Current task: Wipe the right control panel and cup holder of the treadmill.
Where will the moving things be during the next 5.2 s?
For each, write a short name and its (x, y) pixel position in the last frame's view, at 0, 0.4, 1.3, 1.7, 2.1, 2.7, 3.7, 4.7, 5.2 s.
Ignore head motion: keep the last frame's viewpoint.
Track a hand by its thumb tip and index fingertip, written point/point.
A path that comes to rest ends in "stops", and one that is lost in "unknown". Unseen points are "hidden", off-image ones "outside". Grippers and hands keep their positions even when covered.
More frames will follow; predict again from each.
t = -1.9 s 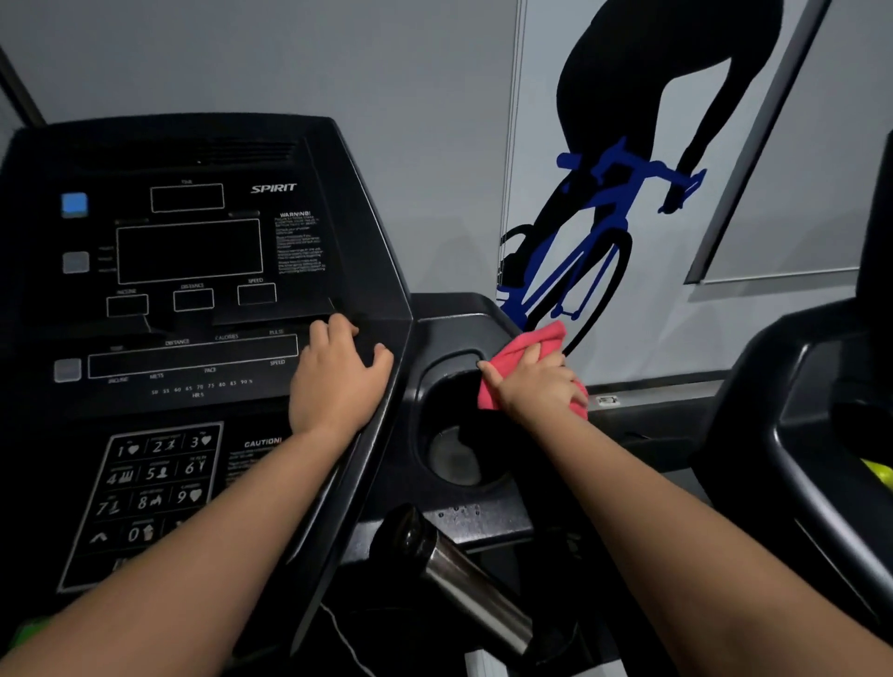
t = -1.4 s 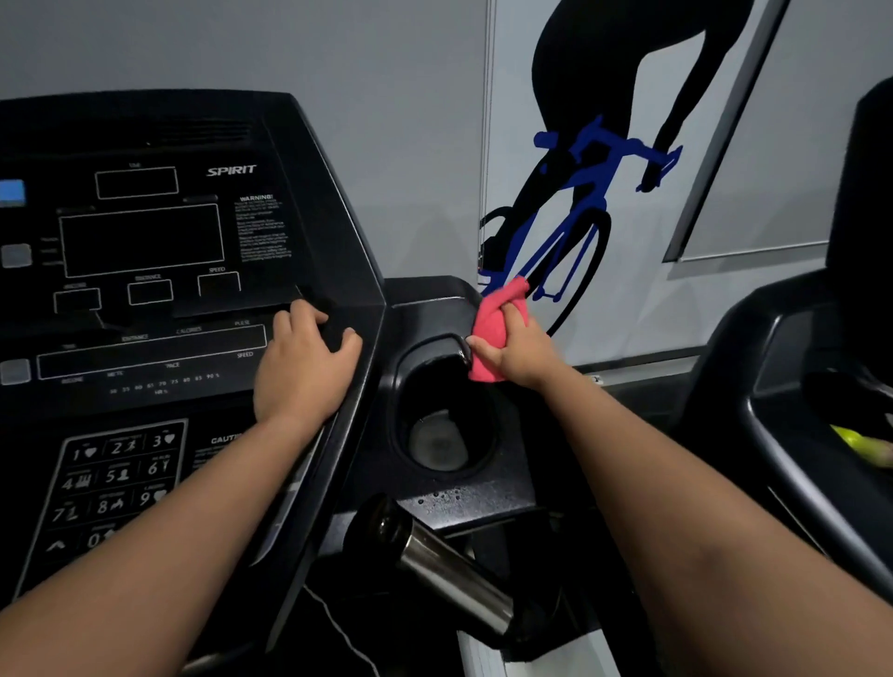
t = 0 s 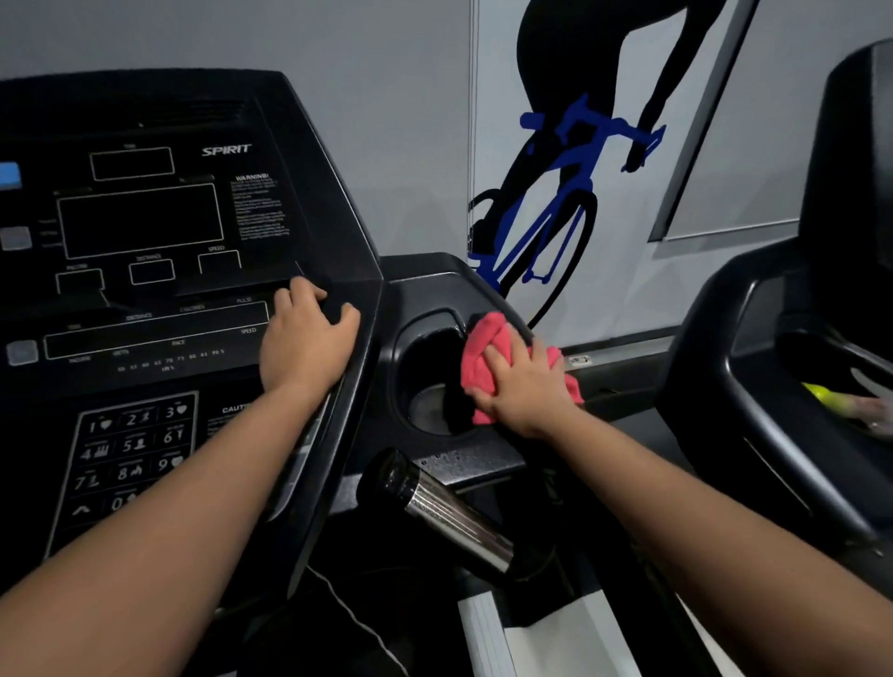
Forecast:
pink cleaning cloth: (497, 360) (525, 357) (530, 351) (563, 415) (527, 396) (526, 389) (545, 403) (424, 266) (440, 301)
right hand: (467, 385)/(486, 343) (497, 375)/(530, 342) (507, 369)/(530, 335) (545, 443)/(548, 396) (501, 417)/(506, 376) (498, 400)/(507, 364) (526, 429)/(536, 384) (396, 288)/(410, 241) (432, 337)/(421, 294)

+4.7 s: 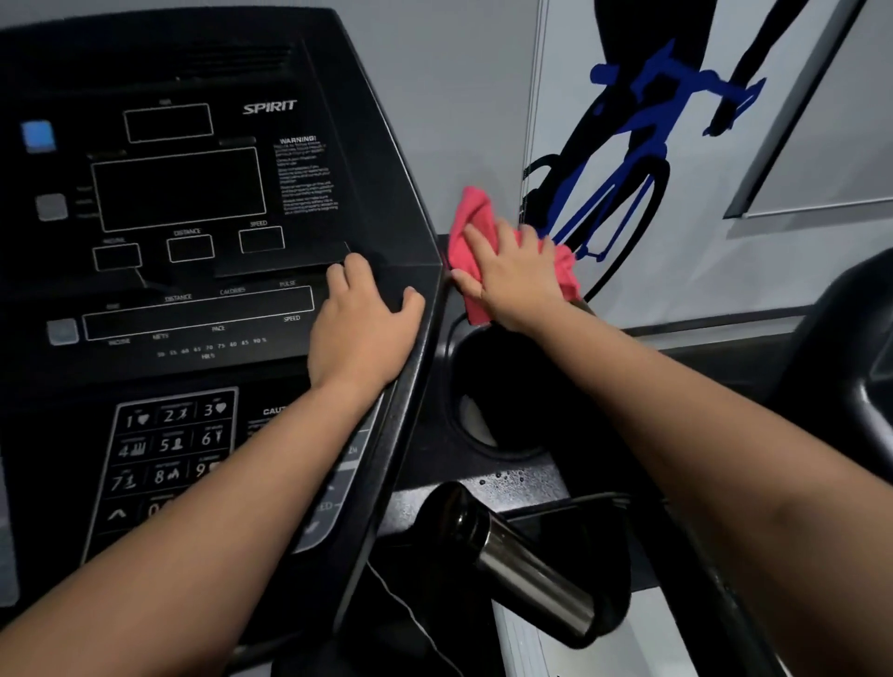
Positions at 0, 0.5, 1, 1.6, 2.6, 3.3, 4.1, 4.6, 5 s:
pink cleaning cloth: (486, 248) (501, 289) (555, 270) (498, 250) (507, 299) (441, 389) (428, 431) (428, 432) (424, 452)
right hand: (452, 273)/(470, 218) (489, 331)/(479, 280) (518, 312)/(541, 251) (439, 318)/(440, 232) (493, 320)/(511, 304) (427, 403)/(428, 385) (425, 446)/(417, 441) (424, 460)/(408, 446) (424, 476)/(399, 462)

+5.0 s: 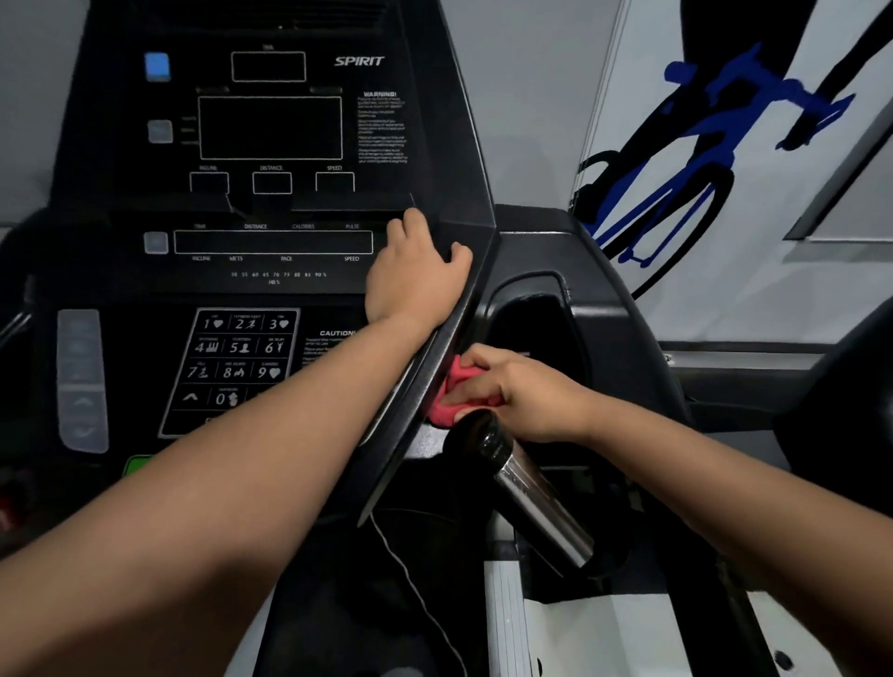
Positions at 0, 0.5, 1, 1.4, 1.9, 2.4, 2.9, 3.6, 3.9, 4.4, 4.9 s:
pink cleaning cloth: (455, 394) (439, 413) (458, 381) (492, 402) (475, 395) (510, 407) (521, 406) (595, 400) (599, 417) (592, 409) (631, 330)
right hand: (452, 415)/(432, 399) (460, 431)/(436, 425) (466, 401)/(440, 396) (499, 437)/(478, 438) (488, 416)/(461, 430) (513, 438)/(501, 456) (509, 443)/(491, 447) (538, 423)/(519, 389) (579, 445)/(544, 409) (547, 419)/(534, 397) (618, 344)/(610, 316)

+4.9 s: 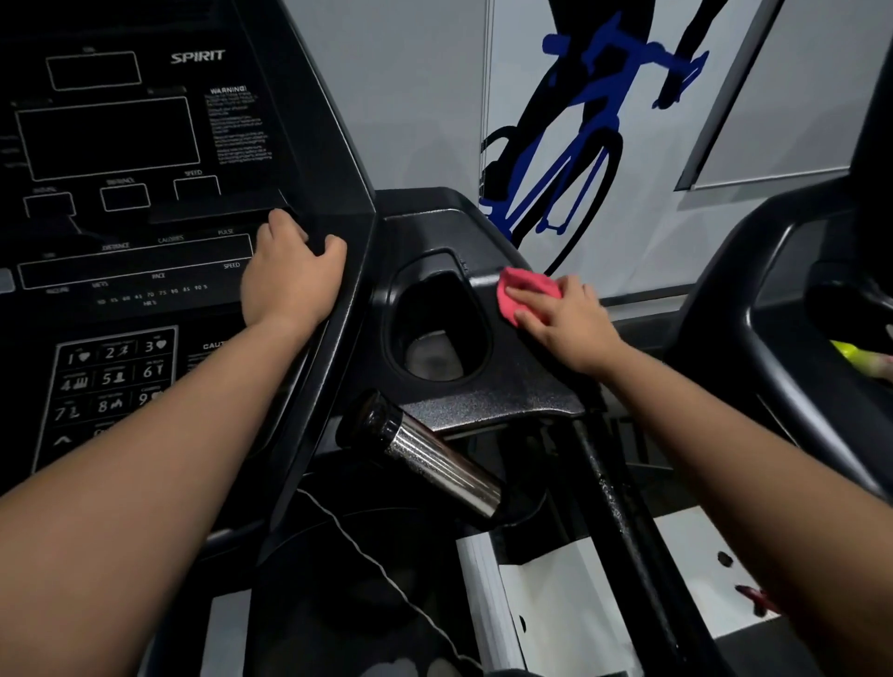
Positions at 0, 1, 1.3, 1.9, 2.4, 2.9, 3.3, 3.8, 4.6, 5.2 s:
pink cleaning cloth: (525, 293) (459, 224) (447, 210) (481, 196) (419, 261) (474, 287) (434, 318) (388, 354) (496, 294) (417, 347)
right hand: (514, 307)/(506, 283) (453, 249)/(444, 205) (384, 210)/(380, 188) (475, 197)/(471, 192) (419, 305)/(397, 250) (456, 308)/(476, 288) (424, 356)/(435, 357) (396, 306)/(394, 308) (424, 310)/(425, 306) (412, 344)/(412, 351)

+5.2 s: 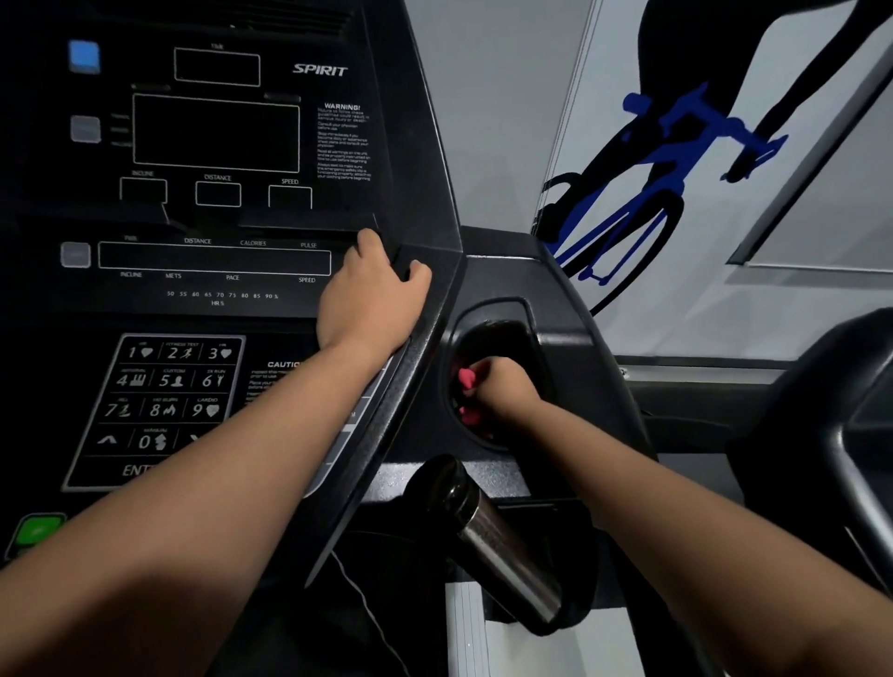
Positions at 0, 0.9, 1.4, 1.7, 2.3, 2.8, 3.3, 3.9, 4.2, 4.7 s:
pink cleaning cloth: (469, 391) (536, 371) (481, 414) (462, 387) (470, 404) (477, 420) (537, 383) (437, 379) (532, 413) (480, 419)
right hand: (464, 386)/(464, 395) (472, 377)/(472, 372) (472, 409)/(475, 414) (448, 379)/(446, 385) (475, 394)/(469, 387) (467, 413)/(470, 424) (486, 380)/(484, 376) (423, 404)/(438, 369) (557, 444)/(539, 408) (487, 468)/(476, 435)

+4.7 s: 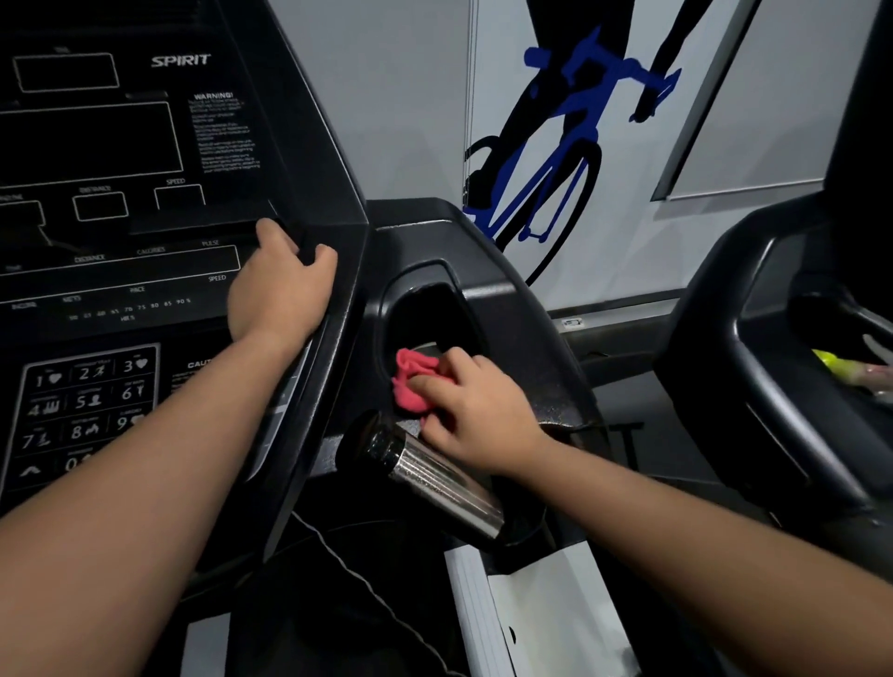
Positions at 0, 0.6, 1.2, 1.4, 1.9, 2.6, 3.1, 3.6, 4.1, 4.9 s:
pink cleaning cloth: (414, 378) (426, 263) (503, 341) (432, 394) (513, 306) (461, 259) (482, 372) (503, 397) (531, 283) (337, 479)
left hand: (316, 239)/(287, 245) (313, 238)/(288, 246) (313, 241)/(287, 247) (314, 242)/(286, 247) (315, 245)/(290, 251) (315, 241)/(287, 246) (317, 244)/(288, 250) (312, 251)/(289, 251) (312, 250)/(289, 251) (294, 321)/(299, 315)
right hand: (428, 421)/(415, 395) (431, 290)/(423, 256) (510, 370)/(488, 341) (448, 426)/(419, 399) (508, 293)/(491, 275) (458, 236)/(439, 208) (482, 368)/(473, 332) (489, 388)/(458, 358) (532, 239)/(515, 254) (269, 438)/(291, 467)

